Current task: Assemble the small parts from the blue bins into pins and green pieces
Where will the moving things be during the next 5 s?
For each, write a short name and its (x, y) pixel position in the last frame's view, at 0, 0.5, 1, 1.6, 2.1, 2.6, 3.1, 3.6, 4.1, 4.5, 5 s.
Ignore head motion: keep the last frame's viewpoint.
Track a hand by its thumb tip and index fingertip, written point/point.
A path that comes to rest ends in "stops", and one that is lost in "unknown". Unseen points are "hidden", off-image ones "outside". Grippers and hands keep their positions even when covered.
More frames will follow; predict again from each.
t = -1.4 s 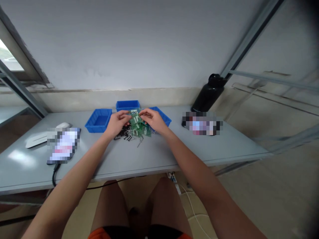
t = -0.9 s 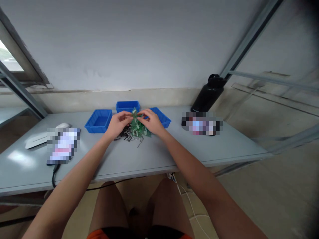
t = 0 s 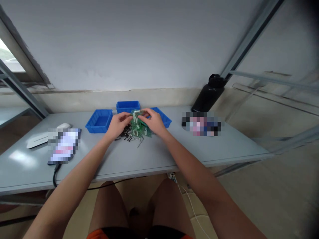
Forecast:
small green circuit board piece: (136, 116) (136, 115) (135, 117) (154, 118) hidden hidden hidden hidden hidden hidden hidden
left hand: (133, 117)/(132, 118) (135, 119)/(137, 119) (132, 117)/(132, 117) (134, 125)/(136, 125) (133, 129)/(135, 127) (131, 121)/(133, 122) (131, 117)/(131, 116) (131, 117)/(131, 118) (130, 118)/(132, 116) (130, 119)/(132, 115) (130, 118)/(132, 118)
right hand: (138, 117)/(140, 113) (135, 118)/(136, 118) (138, 117)/(136, 118) (152, 109)/(152, 109) (144, 114)/(143, 113) (141, 116)/(139, 116) (138, 120)/(138, 122) (138, 118)/(138, 120) (138, 119)/(139, 121) (139, 117)/(139, 118) (136, 124)/(136, 114)

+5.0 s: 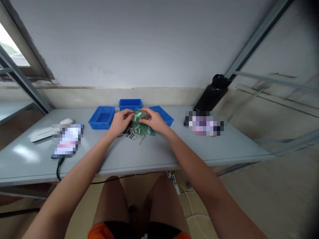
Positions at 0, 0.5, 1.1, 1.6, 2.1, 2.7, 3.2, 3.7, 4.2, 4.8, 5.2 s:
left hand: (133, 115)/(135, 115) (136, 117)/(136, 116) (135, 114)/(134, 116) (134, 112)/(135, 109) (137, 116)/(138, 115) (134, 114)/(135, 112) (135, 116)/(136, 117) (137, 118)/(136, 113) (138, 117)/(135, 110) (135, 114)/(133, 114) (136, 113)/(132, 114)
right hand: (139, 121)/(139, 111) (141, 116)/(139, 113) (141, 114)/(143, 115) (141, 115)/(141, 116) (137, 121)/(138, 116) (142, 114)/(141, 115) (142, 114)/(141, 115) (140, 118)/(140, 106) (140, 118)/(139, 107) (143, 113)/(142, 106) (138, 119)/(138, 114)

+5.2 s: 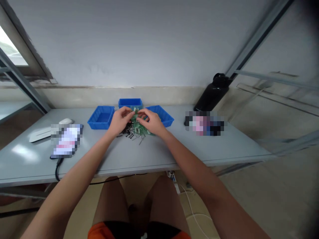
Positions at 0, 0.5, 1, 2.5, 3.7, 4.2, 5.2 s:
small green circuit board piece: (136, 113) (138, 110) (137, 111) (152, 106) hidden hidden hidden
left hand: (135, 113)/(132, 114) (137, 114)/(139, 111) (132, 112)/(132, 112) (136, 119)/(137, 120) (138, 131)/(139, 127) (133, 116)/(135, 119) (133, 113)/(136, 113)
right hand: (137, 119)/(137, 114) (138, 116)/(139, 111) (142, 114)/(141, 109) (154, 103)/(154, 109) (146, 112)/(145, 114) (139, 119)/(140, 118) (142, 113)/(143, 115)

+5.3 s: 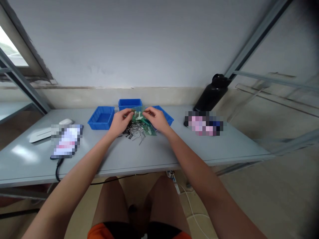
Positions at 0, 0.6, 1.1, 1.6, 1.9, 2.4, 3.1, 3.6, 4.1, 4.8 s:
left hand: (133, 113)/(136, 112) (133, 114)/(135, 114) (138, 115)/(139, 117) (134, 110)/(136, 117) (135, 113)/(137, 117) (136, 116)/(136, 119) (137, 124)/(137, 125) (139, 118)/(136, 122) (137, 117)/(135, 120) (135, 114)/(134, 117)
right hand: (143, 113)/(143, 114) (142, 113)/(144, 115) (142, 114)/(142, 114) (142, 115)/(142, 113) (142, 116)/(141, 114) (142, 117)/(140, 116) (141, 119)/(138, 119) (144, 116)/(139, 115) (141, 115)/(141, 115) (141, 115)/(141, 115)

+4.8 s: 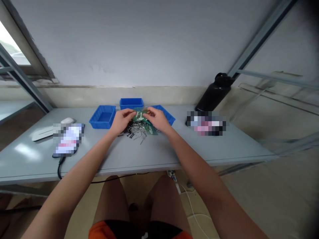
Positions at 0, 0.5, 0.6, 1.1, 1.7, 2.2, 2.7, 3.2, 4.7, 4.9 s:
small green circuit board piece: (140, 115) (141, 113) (141, 112) (140, 112) (141, 113) (140, 113) (157, 116) hidden hidden hidden
left hand: (136, 113)/(136, 116) (136, 113)/(136, 114) (135, 111)/(136, 114) (136, 114)/(135, 108) (138, 114)/(140, 114) (136, 113)/(136, 114) (137, 124)/(139, 121) (128, 121)/(130, 120) (136, 113)/(135, 117) (136, 113)/(133, 120)
right hand: (143, 115)/(143, 114) (145, 112)/(144, 112) (145, 110)/(144, 111) (144, 113)/(144, 113) (139, 116)/(138, 116) (142, 114)/(143, 116) (158, 105)/(158, 105) (142, 116)/(141, 116) (141, 118)/(141, 108) (141, 119)/(139, 107)

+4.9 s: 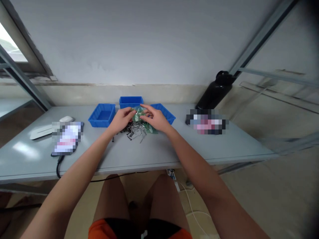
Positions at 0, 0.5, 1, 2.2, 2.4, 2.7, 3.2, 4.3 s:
left hand: (136, 111)/(133, 118) (138, 113)/(135, 119) (143, 119)/(141, 116) (138, 114)/(137, 115) (139, 114)/(137, 115) (138, 113)/(135, 117) stops
right hand: (141, 117)/(139, 105) (141, 116)/(140, 106) (143, 113)/(143, 105) (142, 114)/(141, 109) stops

